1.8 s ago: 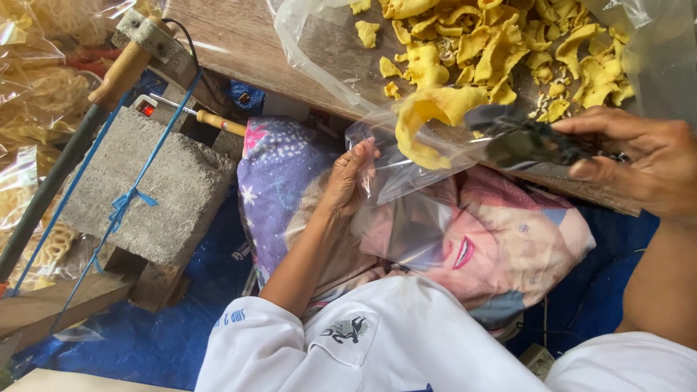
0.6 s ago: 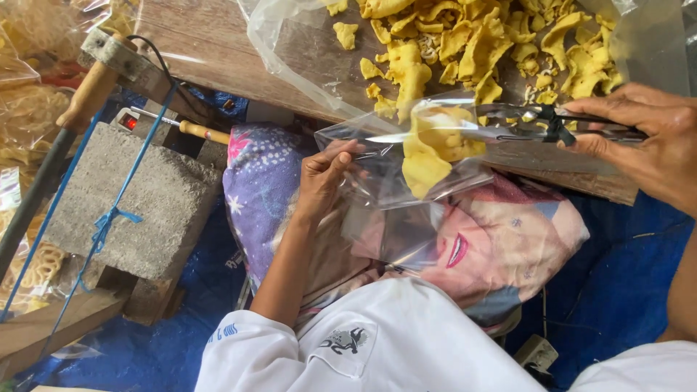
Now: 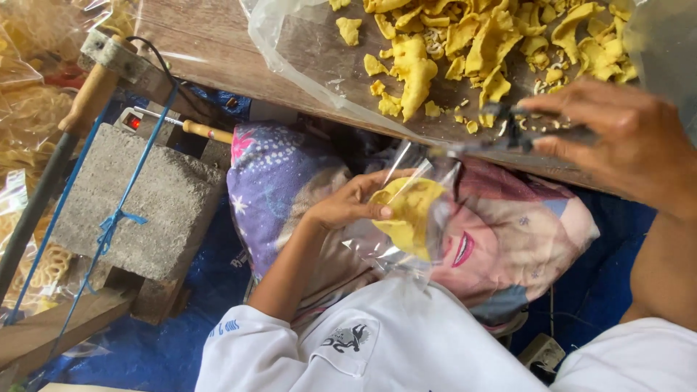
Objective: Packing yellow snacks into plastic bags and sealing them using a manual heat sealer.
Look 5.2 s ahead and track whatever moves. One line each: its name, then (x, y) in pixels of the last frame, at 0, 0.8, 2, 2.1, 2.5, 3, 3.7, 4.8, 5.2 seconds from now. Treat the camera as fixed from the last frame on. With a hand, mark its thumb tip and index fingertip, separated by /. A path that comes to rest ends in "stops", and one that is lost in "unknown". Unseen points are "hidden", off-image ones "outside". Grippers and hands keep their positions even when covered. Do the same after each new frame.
metal tongs with black band: (514, 128) (545, 24) (633, 99) (623, 105) (592, 123) outside (642, 126) (490, 83) (470, 94)
small clear plastic bag: (405, 212) (363, 175) (468, 132) (480, 128) (503, 128) (525, 103) (519, 128) (447, 126) (419, 135)
curled yellow cracker: (408, 212) (363, 180) (451, 148) (457, 143) (481, 143) (510, 121) (493, 137) (446, 144) (418, 156)
long yellow cracker: hidden (504, 50) (545, 68) (536, 78) (559, 83) (539, 78) (532, 88) (438, 91) (409, 108)
left hand: (391, 218)/(413, 175) (336, 182)/(364, 138) (453, 193)/(456, 100) (452, 185)/(464, 95) (481, 165)/(498, 84) (511, 148)/(511, 70) (483, 167)/(520, 93) (450, 165)/(428, 81) (422, 168)/(379, 79)
right hand: (545, 142)/(530, 105) (561, 40)/(575, 2) (673, 120)/(690, 87) (673, 123)/(680, 96) (674, 121)/(646, 109) outside (696, 167)/outside (500, 94)/(523, 61) (437, 78)/(432, 83)

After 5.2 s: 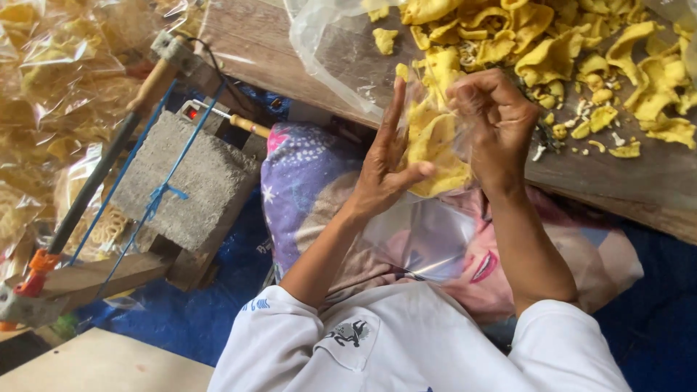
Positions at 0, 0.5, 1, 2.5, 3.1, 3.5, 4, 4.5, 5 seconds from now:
small clear plastic bag: (438, 142) (299, 165) (175, 183) (98, 214) hidden hidden hidden hidden hidden
small clear plastic bag: hidden hidden hidden hidden hidden hidden (404, 222) (448, 216) (489, 167)
curled yellow cracker: (436, 161) (306, 182) (182, 197) (113, 224) hidden hidden hidden hidden hidden
long yellow cracker: (433, 118) (284, 145) (169, 180) (87, 210) hidden hidden hidden hidden hidden
left hand: (438, 173)/(404, 88) (214, 129)/(224, 129) (134, 202)/(93, 184) (45, 251)/(45, 266) (321, 216)/(324, 221) (422, 289)/(424, 274) (420, 219)/(430, 226) (463, 198)/(451, 198) (431, 177)/(429, 180)
right hand: (458, 90)/(454, 94) (339, 82)/(343, 89) (212, 136)/(193, 111) (91, 148)/(96, 148) (132, 105)/(136, 93) (334, 161)/(331, 160) (439, 217)/(435, 202) (471, 200)/(474, 197) (563, 158)/(547, 169)

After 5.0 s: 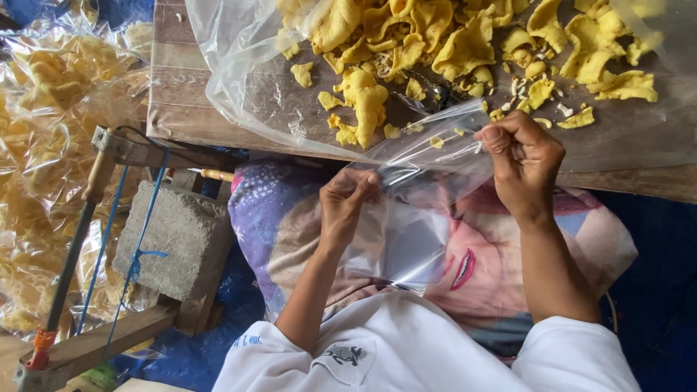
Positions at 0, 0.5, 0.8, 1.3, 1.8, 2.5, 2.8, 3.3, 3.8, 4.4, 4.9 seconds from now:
metal tongs with black band: (441, 91) (446, 82) (466, 12) outside outside (458, 66) (481, 56) (534, 65) outside outside (565, 3)
small clear plastic bag: (425, 152) (354, 58) (345, 67) (346, 74) (354, 76) (386, 107) (386, 106) (353, 87) (370, 92) (356, 90) (361, 91)
yellow cracker: hidden hidden hidden hidden hidden (368, 103) (377, 103) (326, 99) (341, 99) (331, 108) (346, 101)
left hand: (377, 177)/(378, 179) (292, 93)/(299, 88) (290, 91)/(309, 87) (294, 94)/(308, 88) (299, 96)/(311, 89) (332, 132)/(353, 93) (344, 139)/(362, 99) (305, 126)/(330, 93) (326, 124)/(337, 89) (310, 141)/(333, 95) (325, 125)/(343, 106)
right hand: (486, 126)/(479, 139) (447, 107)/(464, 82) (463, 39)/(484, 10) (475, 21)/(492, 7) outside (497, 66)/(468, 30) (532, 70)/(501, 19) (541, 85)/(564, 64) outside (613, 15)/(615, 15) (589, 8)/outside

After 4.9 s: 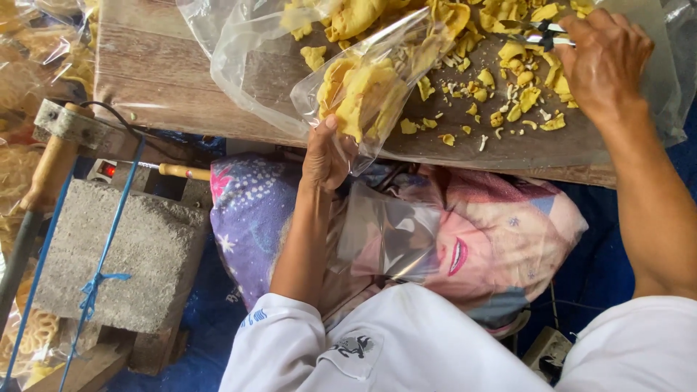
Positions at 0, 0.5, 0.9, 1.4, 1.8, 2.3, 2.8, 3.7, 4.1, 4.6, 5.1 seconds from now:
metal tongs with black band: (542, 34) (552, 66) (563, 52) (600, 14) (538, 14) (560, 14) (493, 57) (461, 72) stops
small clear plastic bag: (372, 87) (375, 99) (384, 98) (386, 88) (384, 81) (381, 83) (376, 78) (296, 134) (156, 206) (35, 304) (5, 336)
yellow cracker: (355, 96) (362, 106) (365, 105) (363, 97) (364, 96) (362, 101) (355, 101) (301, 149) (175, 222) (43, 308) (32, 338)
curved yellow cracker: hidden (473, 49) (480, 41) (487, 12) (460, 20) (404, 45) (385, 48) (274, 108) (128, 193) (16, 300) outside
left hand: (335, 120)/(345, 100) (344, 128)/(348, 91) (339, 120)/(358, 98) (336, 111)/(356, 94) (350, 128)/(362, 95) (344, 128)/(358, 95) (312, 119)/(352, 90) (251, 118)/(224, 71) (17, 220)/(37, 208) outside outside
right hand: (560, 42)/(562, 18) (604, 76)/(584, 45) (613, 62)/(596, 27) (626, 30)/outside (569, 35)/(565, 3) (582, 34)/outside (501, 75)/(508, 59) (317, 81)/(325, 83) (165, 108)/(183, 106) (46, 234)/outside outside

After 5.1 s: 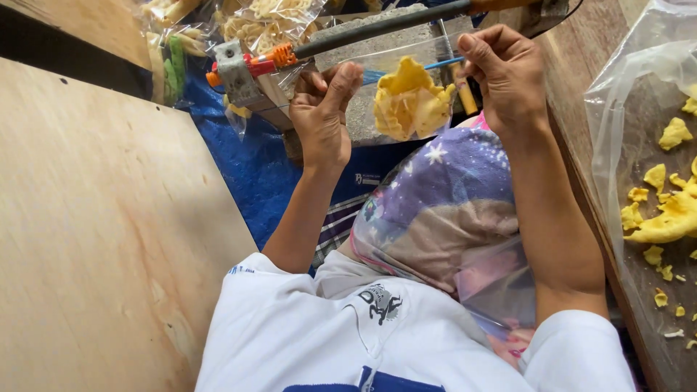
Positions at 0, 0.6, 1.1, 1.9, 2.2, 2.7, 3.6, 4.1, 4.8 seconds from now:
small clear plastic bag: hidden hidden hidden hidden hidden hidden (593, 351) outside outside
curved yellow cracker: (408, 78) (396, 74) (395, 73) hidden hidden hidden hidden hidden hidden
left hand: (344, 79)/(321, 92) (333, 71)/(314, 86) (329, 71)/(311, 89) (529, 313)/(533, 305) (498, 336)/(512, 331) (489, 360)/(495, 360) (620, 351)/(606, 341) (631, 321)/(617, 316) (658, 189)/(658, 197)
right hand: (468, 42)/(472, 45) (459, 32)/(458, 32) (454, 32)/(454, 35) unknown

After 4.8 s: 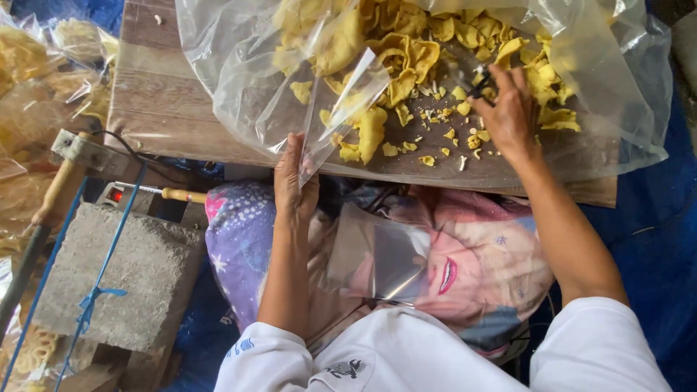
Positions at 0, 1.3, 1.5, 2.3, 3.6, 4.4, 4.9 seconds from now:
metal tongs with black band: (479, 83) (534, 74) (501, 111) (467, 128) (573, 110) (590, 93) (615, 84)
small clear plastic bag: (340, 109) (356, 110) (369, 122) (416, 189) (386, 161) (435, 110) (412, 130)
flat yellow cracker: hidden (462, 47) (419, 103) (400, 203) (368, 172) (412, 135) (391, 157)
curved yellow cracker: hidden hidden hidden hidden hidden (472, 99) (415, 131)
left hand: (289, 139)/(302, 136) (314, 142)/(325, 139) (325, 147)/(338, 143) (380, 221)/(396, 172) (369, 177)/(372, 141) (418, 155)/(407, 100) (415, 175)/(398, 124)
right hand: (478, 96)/(490, 65) (544, 107)/(543, 75) (525, 136)/(512, 98) (497, 151)/(468, 112) (577, 128)/(586, 105) (603, 117)/(605, 74) (610, 104)/(623, 93)

